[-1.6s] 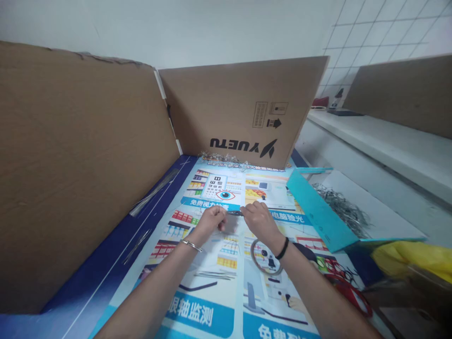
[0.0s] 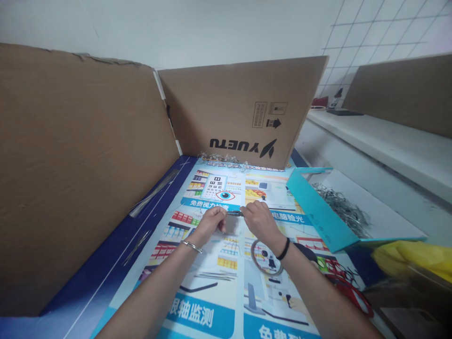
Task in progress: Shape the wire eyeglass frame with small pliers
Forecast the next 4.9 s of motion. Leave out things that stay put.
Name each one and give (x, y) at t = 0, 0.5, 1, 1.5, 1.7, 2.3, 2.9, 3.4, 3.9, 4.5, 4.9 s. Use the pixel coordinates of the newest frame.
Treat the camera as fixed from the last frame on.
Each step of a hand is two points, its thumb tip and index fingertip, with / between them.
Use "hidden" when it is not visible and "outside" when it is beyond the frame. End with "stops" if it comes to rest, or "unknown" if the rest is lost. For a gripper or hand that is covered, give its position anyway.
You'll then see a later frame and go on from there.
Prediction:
right hand: (246, 213)/(243, 212) (246, 213)/(243, 213) (247, 214)/(244, 215) (246, 216)/(242, 214) (248, 213)/(244, 214) (247, 215)/(243, 213) (246, 214)/(243, 214) (246, 214)/(242, 212) (245, 216)/(243, 215) (235, 219)/(239, 214) (235, 219)/(237, 214)

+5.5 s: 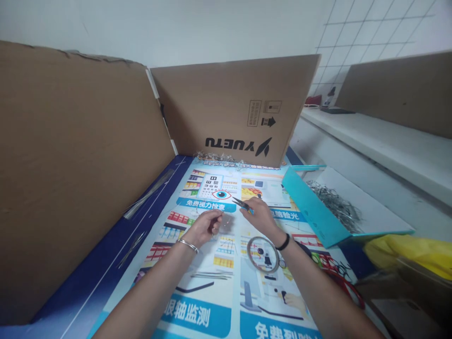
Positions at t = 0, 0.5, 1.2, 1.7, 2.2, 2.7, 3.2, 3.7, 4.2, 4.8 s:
small dark pliers: (244, 205) (239, 214) (242, 214) (242, 214) (243, 213) (239, 217) (237, 219) stops
right hand: (242, 209)/(243, 209) (242, 217)/(243, 219) (247, 217)/(248, 219) (246, 218)/(247, 218) (245, 217)/(246, 219) (240, 221)/(243, 225) (239, 222)/(241, 225) (240, 221)/(240, 222) (243, 219)/(239, 219) (242, 221)/(237, 220)

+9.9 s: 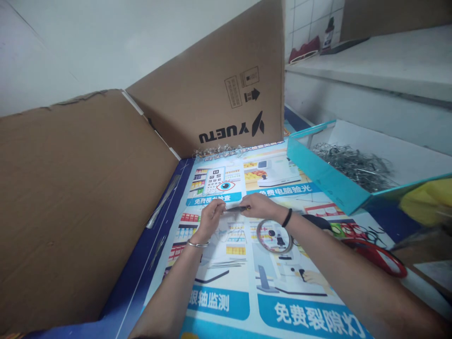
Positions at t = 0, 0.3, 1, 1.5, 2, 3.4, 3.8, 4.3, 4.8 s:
thin wire eyeglass frame: (230, 218) (229, 219) (233, 215) (231, 214) (230, 214) (227, 227) (227, 229) (227, 228) (232, 218)
left hand: (223, 205)/(225, 207) (223, 205)/(225, 207) (227, 206)/(225, 205) (227, 206)/(227, 208) (228, 206)/(226, 208) (226, 224)/(227, 222) (226, 224)/(227, 224) (227, 223)/(228, 223) (230, 211)/(231, 214)
right hand: (245, 213)/(246, 214) (245, 212)/(245, 213) (243, 207)/(245, 209) (243, 207)/(244, 208) (243, 208)/(244, 210) (242, 222)/(241, 223) (241, 221)/(240, 223) (242, 219)/(238, 220) (247, 208)/(241, 209)

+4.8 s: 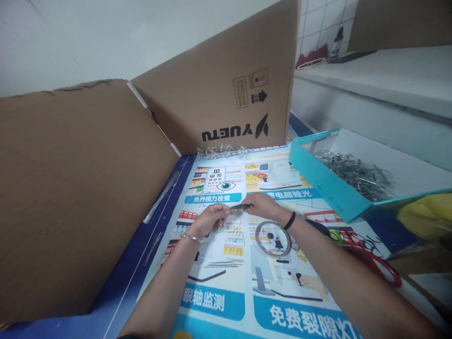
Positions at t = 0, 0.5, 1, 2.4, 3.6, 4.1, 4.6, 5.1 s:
left hand: (230, 211)/(230, 214) (231, 209)/(231, 211) (231, 210)/(230, 212) (223, 209)/(223, 208) (228, 238)/(225, 241) (238, 246)/(236, 241) (236, 243)/(233, 249) (237, 247)/(233, 250)

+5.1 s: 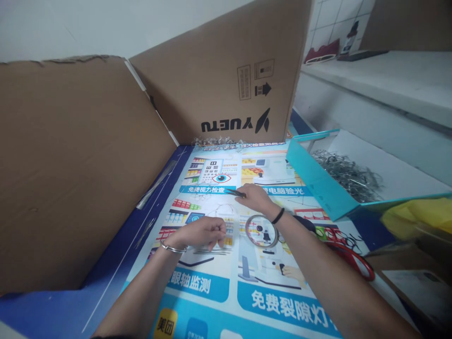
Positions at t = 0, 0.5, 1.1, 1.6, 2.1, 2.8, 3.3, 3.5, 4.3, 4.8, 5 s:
small dark pliers: (239, 194) (238, 194) (238, 194) (239, 194) (237, 186) (226, 197) (227, 198) (227, 200) (227, 199) (234, 194) (235, 195)
thin wire eyeglass frame: (225, 216) (222, 218) (223, 222) (226, 225) (223, 220) stops
left hand: (227, 236)/(223, 238) (221, 227)/(217, 231) (219, 238)/(220, 240) (224, 231)/(219, 234) (211, 199)/(210, 203) (213, 199)/(214, 202) (206, 197)/(206, 198) (209, 198)/(211, 204) (211, 200)/(211, 201) (211, 203)/(212, 203) (213, 210)/(211, 209)
right hand: (238, 198)/(240, 197) (238, 199)/(238, 196) (238, 199)/(237, 194) (238, 199)/(236, 194) (238, 190)/(238, 190) (224, 201)/(227, 205) (226, 203)/(227, 206) (226, 204)/(227, 208) (225, 203)/(230, 209) (235, 198)/(238, 200) (238, 199)/(237, 198)

